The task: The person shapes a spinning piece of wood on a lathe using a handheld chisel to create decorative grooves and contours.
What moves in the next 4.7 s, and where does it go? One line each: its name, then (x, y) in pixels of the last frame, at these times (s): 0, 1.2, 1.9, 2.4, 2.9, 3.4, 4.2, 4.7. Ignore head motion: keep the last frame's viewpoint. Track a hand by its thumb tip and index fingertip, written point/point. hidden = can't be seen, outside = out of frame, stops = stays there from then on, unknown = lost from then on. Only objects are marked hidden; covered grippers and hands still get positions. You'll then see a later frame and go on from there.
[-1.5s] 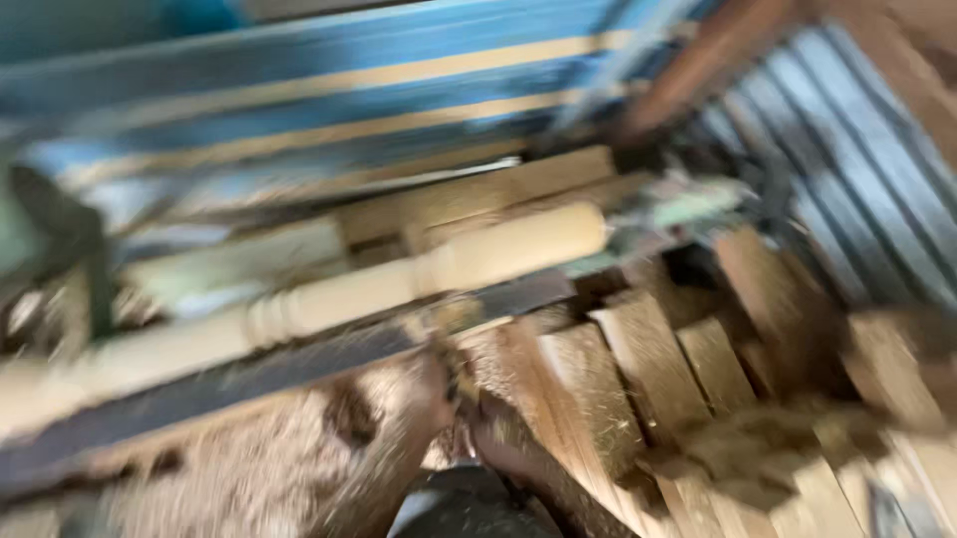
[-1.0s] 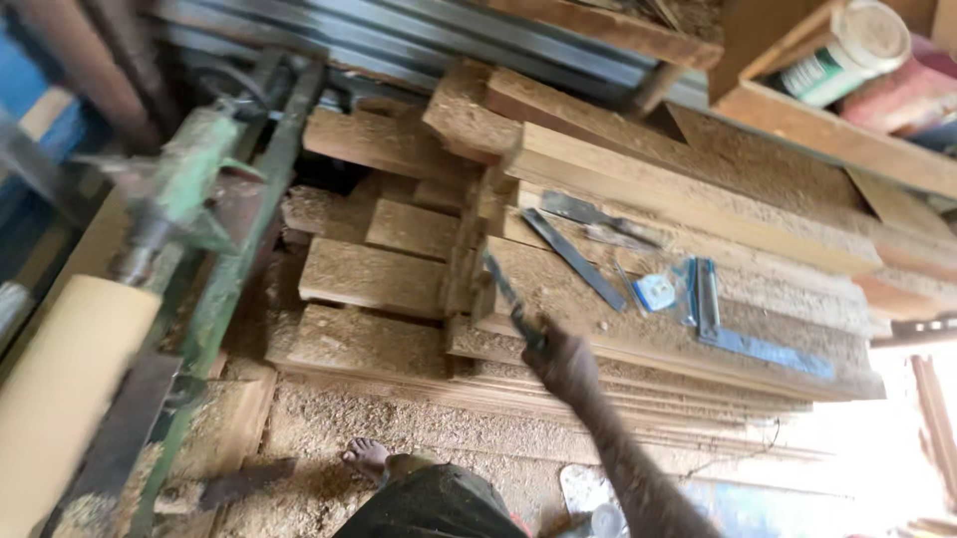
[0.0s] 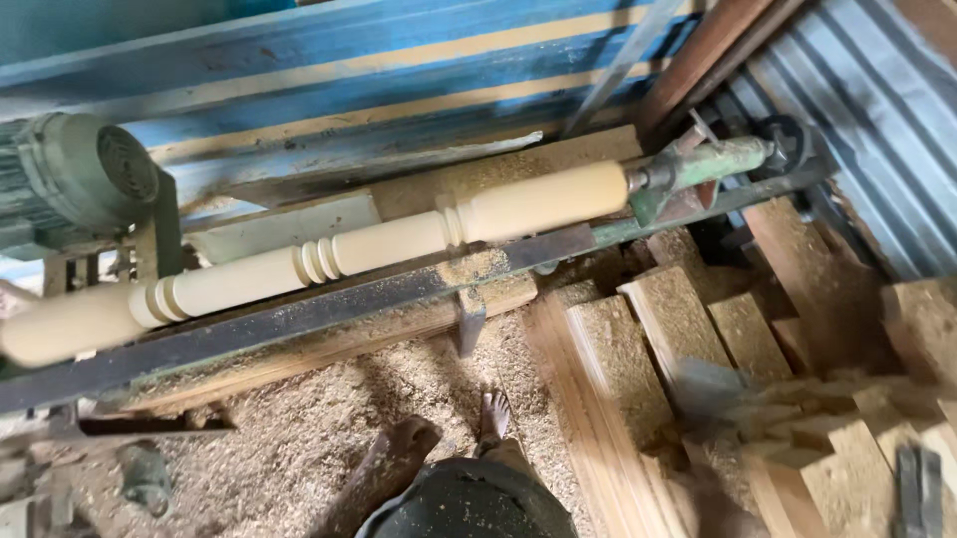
wide flat steel chisel: (718, 395) (455, 342) (439, 334) (432, 335) (426, 332) (431, 332) (426, 318) (424, 314)
left hand: (432, 419)/(439, 407) (438, 355)/(442, 346) (421, 371)/(431, 336) (415, 332)/(431, 335) (411, 330)/(427, 338) (420, 352)/(433, 360) (415, 332)/(421, 344) (409, 326)/(417, 331)
right hand: (593, 421)/(596, 425) (476, 389)/(478, 345) (473, 394)/(465, 347) (470, 388)/(460, 345) (450, 393)/(452, 343) (435, 399)/(455, 349) (440, 370)/(449, 332) (446, 369)/(448, 326)

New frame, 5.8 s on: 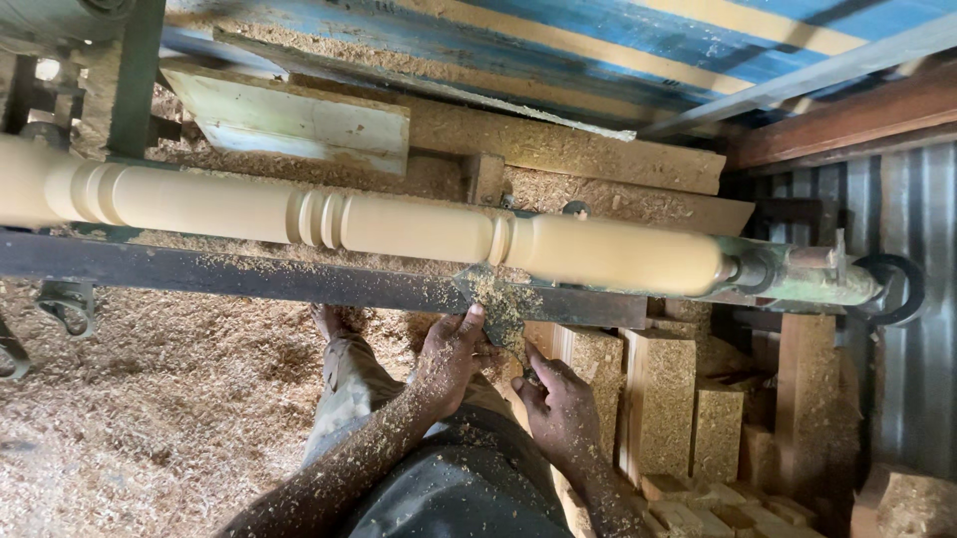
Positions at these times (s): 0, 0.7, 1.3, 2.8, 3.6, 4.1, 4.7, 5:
wide flat steel chisel: (507, 321) (507, 319) (505, 324) (521, 322) (521, 326) (542, 318) (522, 318) (521, 318)
left hand: (475, 308)/(486, 319) (477, 308)/(493, 328) (476, 306)/(489, 331) (485, 318)/(477, 318) (488, 330)/(484, 322) (505, 330)/(505, 317) (486, 333)/(486, 310) (478, 331)/(487, 309)
right hand: (514, 380)/(528, 339) (520, 382)/(531, 339) (511, 383)/(528, 346) (520, 394)/(550, 350) (526, 411)/(533, 360) (562, 370)/(574, 336) (531, 385)/(551, 343) (523, 381)/(547, 346)

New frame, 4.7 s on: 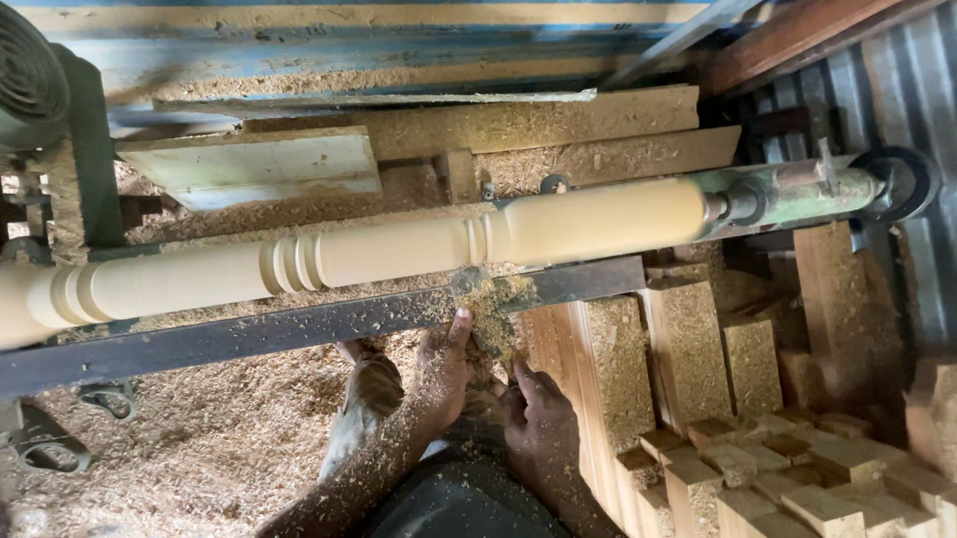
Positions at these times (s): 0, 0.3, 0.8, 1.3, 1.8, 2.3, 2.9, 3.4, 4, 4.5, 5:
wide flat steel chisel: (493, 326) (492, 326) (496, 326) (503, 325) (449, 374) (290, 393) (254, 381) (254, 379) (279, 366) (292, 357) (244, 378)
left hand: (466, 346)/(466, 321) (455, 347)/(465, 320) (460, 361)/(468, 329) (467, 355)/(477, 329) (402, 332)/(418, 340) (240, 389)/(285, 384) (240, 381)/(275, 359) (230, 375)/(271, 353) (250, 408)/(289, 360) (267, 365)/(305, 355) (212, 381)/(261, 350)
right hand: (507, 395)/(516, 349) (497, 394)/(513, 353) (510, 416)/(526, 360) (517, 383)/(530, 344) (487, 425)/(488, 390) (322, 448)/(321, 399) (210, 453)/(240, 407) (213, 459)/(242, 414) (244, 440)/(261, 392) (276, 420)/(293, 377) (202, 459)/(235, 414)

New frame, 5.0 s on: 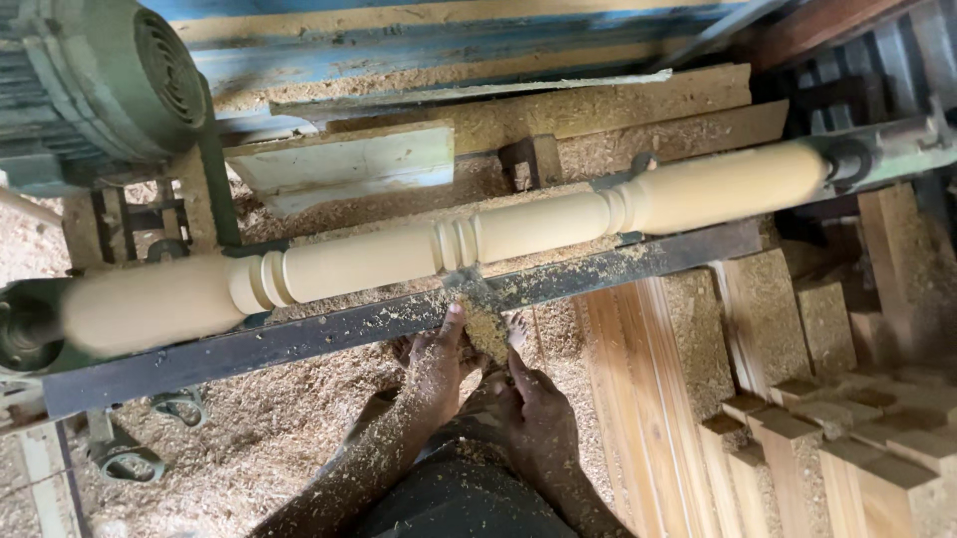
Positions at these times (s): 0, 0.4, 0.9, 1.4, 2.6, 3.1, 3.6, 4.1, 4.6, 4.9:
wide flat steel chisel: (484, 324) (465, 338) (457, 335) (482, 324) (457, 335) (456, 336) (476, 333) (457, 333) (439, 340) (434, 338)
left hand: (445, 332)/(457, 310) (433, 350)/(442, 324) (424, 348)/(435, 324) (452, 354)/(458, 335) (433, 327)/(439, 338) (428, 334)/(437, 331) (447, 332)/(453, 341) (426, 353)/(436, 339) (413, 357)/(415, 333) (407, 347)/(414, 329)
right hand: (498, 386)/(510, 348) (481, 400)/(492, 359) (454, 412)/(480, 354) (512, 389)/(517, 345) (469, 406)/(478, 365) (471, 404)/(481, 367) (501, 397)/(510, 354) (479, 390)/(486, 352) (453, 423)/(458, 383) (447, 412)/(455, 381)

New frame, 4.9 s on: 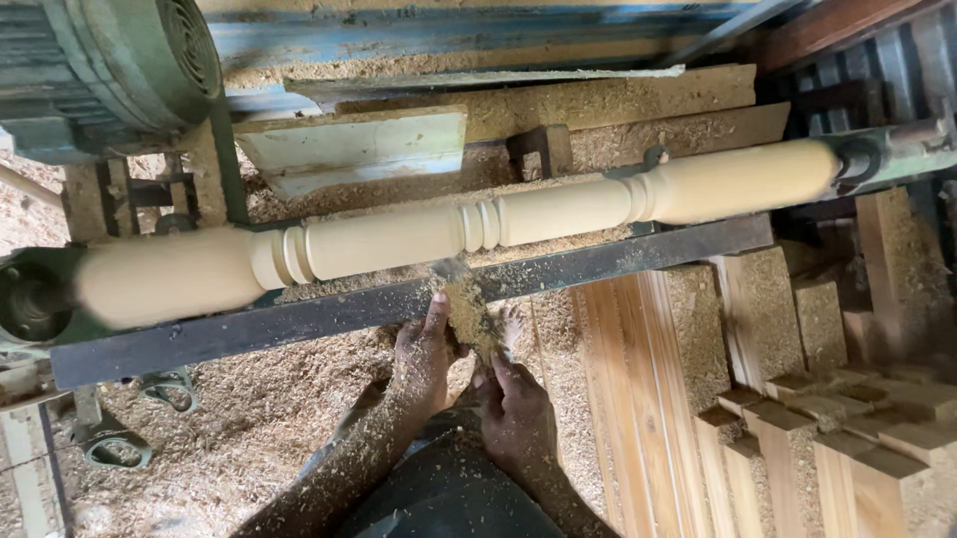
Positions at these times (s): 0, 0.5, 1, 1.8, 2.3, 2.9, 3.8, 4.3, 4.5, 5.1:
wide flat steel chisel: (468, 314) (482, 310) (487, 301) (483, 302) (465, 314) (452, 326) (473, 314) (486, 305) (494, 299) (503, 331)
left hand: (437, 323)/(440, 307) (447, 329)/(451, 322) (458, 299)/(471, 320) (451, 297)/(462, 325) (433, 305)/(437, 338) (418, 306)/(418, 352) (440, 328)/(446, 336) (457, 307)/(465, 318) (464, 299)/(483, 317) (366, 454)/(403, 399)
right hand: (487, 383)/(496, 353) (509, 369)/(512, 340) (521, 362)/(521, 318) (515, 363)/(515, 325) (490, 396)/(494, 351) (464, 396)/(476, 357) (503, 387)/(503, 345) (519, 360)/(520, 321) (530, 351)/(528, 313) (540, 399)/(542, 360)

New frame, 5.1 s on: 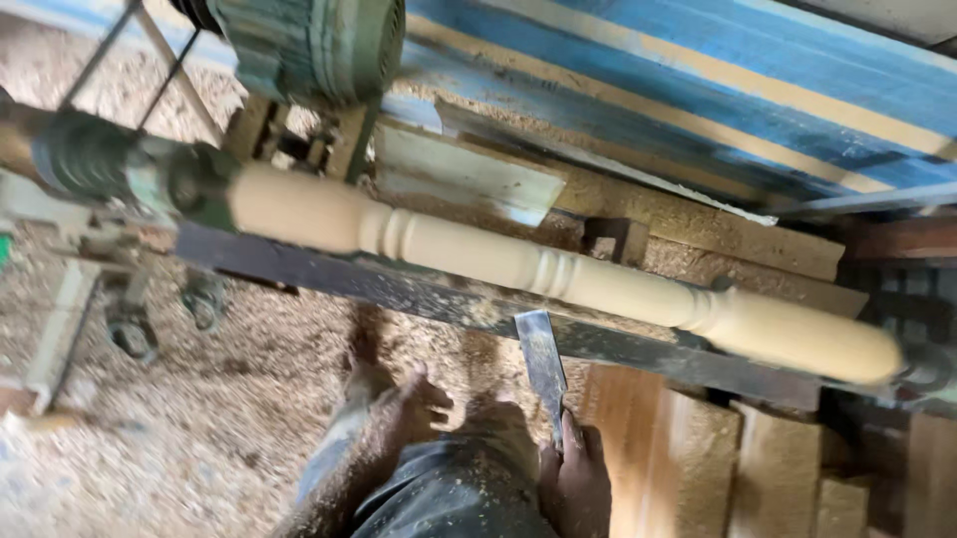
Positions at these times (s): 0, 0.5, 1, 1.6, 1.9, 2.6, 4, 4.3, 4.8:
wide flat steel chisel: (544, 366) (382, 366) (338, 311) (332, 302) (350, 309) (370, 305) (342, 308) (341, 303) (345, 297)
left hand: (392, 408)/(439, 379) (341, 385)/(370, 377) (314, 292)/(340, 296) (304, 282)/(326, 295) (328, 302)/(335, 315) (355, 332)/(374, 322) (333, 330)/(353, 313) (316, 326)/(343, 316) (322, 320)/(340, 301)
right hand: (552, 440)/(567, 408) (379, 432)/(405, 397) (329, 372)/(353, 353) (312, 370)/(336, 344) (320, 360)/(336, 343) (340, 351)/(361, 322) (305, 359)/(332, 337) (324, 372)/(346, 336) (323, 343)/(347, 322)

